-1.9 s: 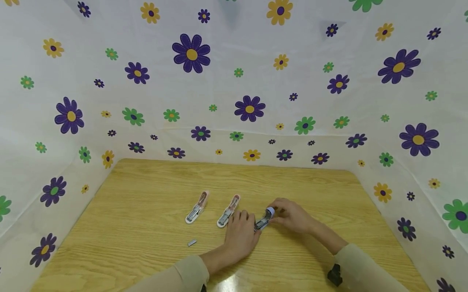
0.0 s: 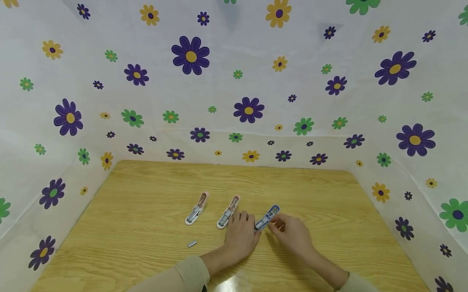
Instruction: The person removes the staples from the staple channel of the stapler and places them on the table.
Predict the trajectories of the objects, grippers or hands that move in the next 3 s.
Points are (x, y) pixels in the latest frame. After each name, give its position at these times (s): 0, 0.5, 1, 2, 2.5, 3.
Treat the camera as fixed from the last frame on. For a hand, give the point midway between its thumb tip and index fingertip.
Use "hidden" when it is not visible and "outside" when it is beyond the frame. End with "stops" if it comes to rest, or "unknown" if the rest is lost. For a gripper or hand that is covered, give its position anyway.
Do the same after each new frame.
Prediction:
small silver strip of staples: hidden hidden hidden hidden (271, 227) (271, 239)
right hand: (270, 222) (262, 223) (261, 223) (262, 223) (272, 225) (273, 236)

